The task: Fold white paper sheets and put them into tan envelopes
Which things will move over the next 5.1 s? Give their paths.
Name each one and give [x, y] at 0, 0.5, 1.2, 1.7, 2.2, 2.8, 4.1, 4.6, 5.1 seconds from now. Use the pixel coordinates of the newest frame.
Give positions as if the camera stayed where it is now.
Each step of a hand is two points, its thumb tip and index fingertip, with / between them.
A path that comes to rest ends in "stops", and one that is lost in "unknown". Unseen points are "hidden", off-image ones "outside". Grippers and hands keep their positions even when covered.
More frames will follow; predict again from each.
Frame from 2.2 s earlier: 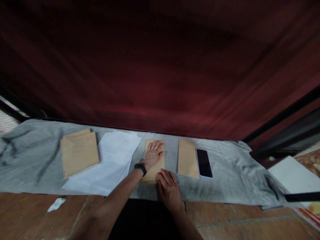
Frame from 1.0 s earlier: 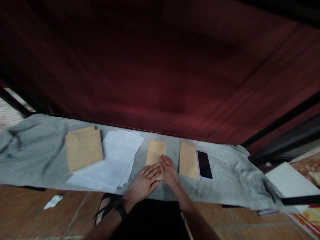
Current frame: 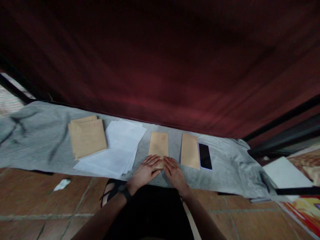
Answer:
left hand: [160, 172]/[163, 162] [158, 170]/[161, 165] [155, 167]/[157, 164] [161, 181]/[164, 168] [157, 181]/[162, 168] [155, 182]/[154, 167] [157, 182]/[153, 166] [156, 182]/[156, 167] [155, 178]/[151, 166]
right hand: [165, 168]/[162, 160] [166, 170]/[162, 165] [166, 167]/[162, 165] [166, 167]/[162, 164] [160, 178]/[159, 167] [166, 177]/[166, 167] [167, 175]/[167, 166] [157, 178]/[157, 167] [163, 177]/[163, 167]

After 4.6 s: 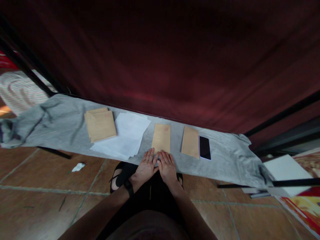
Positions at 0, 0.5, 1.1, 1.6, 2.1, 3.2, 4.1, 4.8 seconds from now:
tan envelope: [162, 139] [161, 139] [163, 136] [169, 141] [162, 139] stops
left hand: [158, 166]/[158, 153] [157, 162]/[154, 153] [157, 150]/[159, 145] [164, 153]/[163, 146] [152, 151]/[155, 146] [159, 164]/[156, 151] [165, 146]/[168, 139] [170, 135]/[172, 129]
right hand: [159, 162]/[159, 153] [165, 162]/[165, 154] [164, 158]/[165, 151] [169, 152]/[166, 156] [165, 157]/[161, 157] [168, 164]/[167, 155] [163, 162]/[162, 154] [163, 162]/[162, 154]

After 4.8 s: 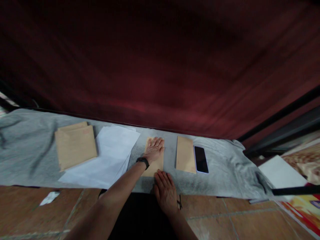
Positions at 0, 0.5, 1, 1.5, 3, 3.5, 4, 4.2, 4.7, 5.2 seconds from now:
left hand: [163, 148]/[165, 142] [159, 168]/[163, 159] [155, 194]/[156, 175] [153, 195]/[154, 176] [151, 193]/[149, 177] [159, 187]/[158, 172] [151, 188]/[152, 173] [150, 187]/[152, 173] [151, 190]/[149, 173] [157, 190]/[157, 175]
right hand: [157, 185]/[155, 175] [156, 186]/[155, 176] [159, 186]/[156, 175] [153, 190]/[153, 177] [159, 188]/[159, 176] [160, 188]/[159, 175] [154, 186]/[153, 174] [152, 186]/[153, 174] [161, 187]/[160, 175] [161, 187]/[161, 175]

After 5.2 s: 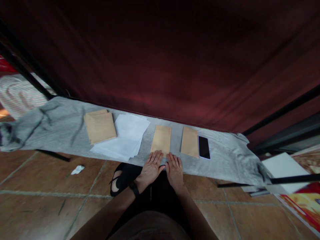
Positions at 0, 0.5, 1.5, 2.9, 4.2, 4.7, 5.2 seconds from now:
left hand: [163, 166]/[164, 155] [162, 164]/[162, 154] [157, 166]/[153, 153] [171, 141]/[171, 135] [164, 154]/[166, 147] [160, 166]/[163, 155] [156, 168]/[158, 156]

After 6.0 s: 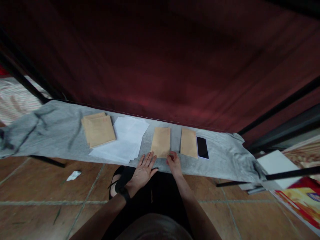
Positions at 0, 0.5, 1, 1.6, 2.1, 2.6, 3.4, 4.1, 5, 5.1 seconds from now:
left hand: [156, 169]/[157, 157] [154, 159]/[153, 149] [162, 154]/[161, 153] [161, 161]/[162, 164] [158, 168]/[161, 158] [159, 169]/[157, 156] [157, 167]/[155, 155] [156, 164]/[156, 154] [152, 167]/[157, 156] [153, 167]/[157, 156]
right hand: [168, 155]/[168, 153] [168, 153]/[167, 155] [166, 152]/[164, 147] [165, 167]/[162, 158] [160, 167]/[159, 157] [162, 168]/[163, 159] [165, 164]/[166, 156] [169, 156]/[169, 151] [158, 165]/[160, 155] [159, 165]/[161, 156]

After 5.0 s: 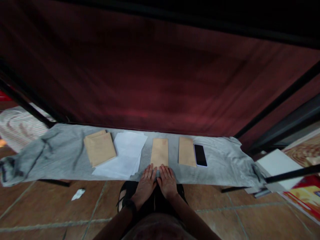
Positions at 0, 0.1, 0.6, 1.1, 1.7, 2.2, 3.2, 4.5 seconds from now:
left hand: [153, 180]/[157, 168] [154, 181]/[157, 168] [157, 181]/[158, 168] [157, 181]/[158, 169] [156, 181]/[158, 169] [158, 182]/[158, 169] [158, 180]/[161, 167] [167, 152]/[168, 145]

